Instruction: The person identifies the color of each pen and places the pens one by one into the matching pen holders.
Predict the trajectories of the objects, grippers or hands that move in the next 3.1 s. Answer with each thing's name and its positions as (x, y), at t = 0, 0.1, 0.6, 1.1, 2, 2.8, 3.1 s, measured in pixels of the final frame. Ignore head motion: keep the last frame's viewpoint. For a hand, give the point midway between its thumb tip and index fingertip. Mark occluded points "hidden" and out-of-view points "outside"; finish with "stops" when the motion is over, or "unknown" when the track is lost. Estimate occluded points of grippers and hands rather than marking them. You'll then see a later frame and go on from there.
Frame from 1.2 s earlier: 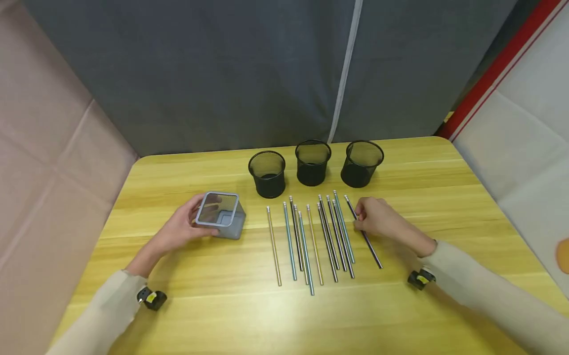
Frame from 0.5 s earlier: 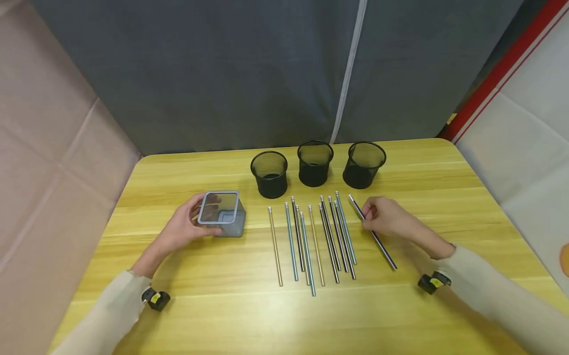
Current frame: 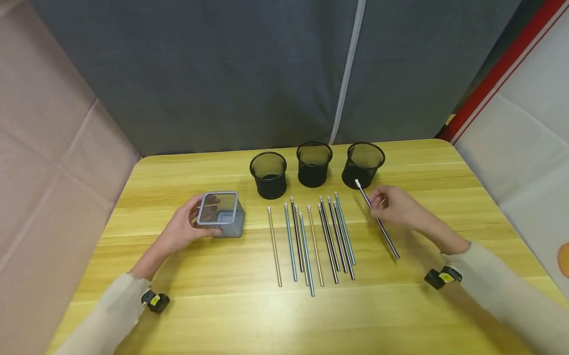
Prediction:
black pencil: (378, 220) (378, 217) (376, 210) (376, 203) (374, 188) (380, 174) (385, 157)
right hand: (372, 209) (374, 206) (374, 201) (375, 194) (376, 181) (382, 169) (390, 153)

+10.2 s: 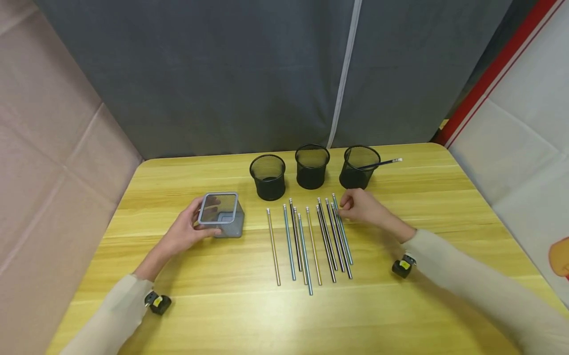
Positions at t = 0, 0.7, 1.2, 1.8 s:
light blue pencil: (342, 229) (347, 228) (347, 222) (338, 174)
right hand: (341, 211) (343, 215) (343, 204) (339, 154)

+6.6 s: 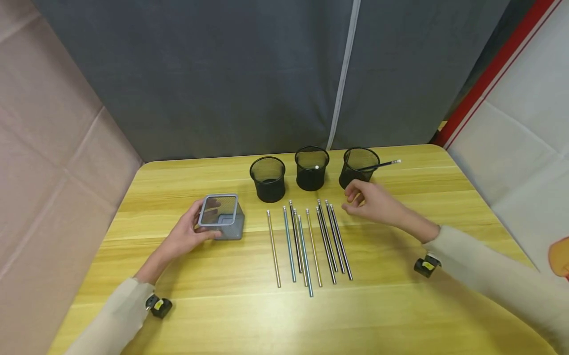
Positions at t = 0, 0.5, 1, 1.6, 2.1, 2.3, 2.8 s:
dark navy pencil: (341, 242) (341, 242) (341, 242) (343, 242) (345, 242) (345, 240) (349, 225)
right hand: (346, 203) (341, 214) (339, 220) (339, 224) (337, 224) (338, 223) (343, 202)

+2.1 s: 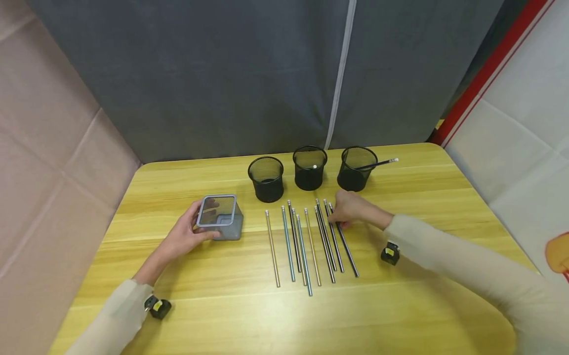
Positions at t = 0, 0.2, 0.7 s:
dark navy pencil: (344, 241) (344, 239) (347, 224)
right hand: (336, 223) (337, 222) (341, 201)

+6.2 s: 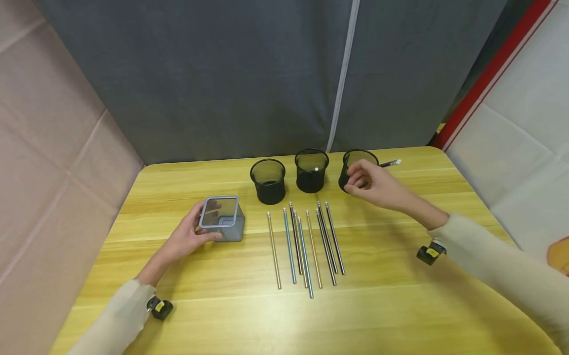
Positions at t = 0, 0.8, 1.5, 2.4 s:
right hand: (348, 182) (339, 205) (332, 217) (334, 218)

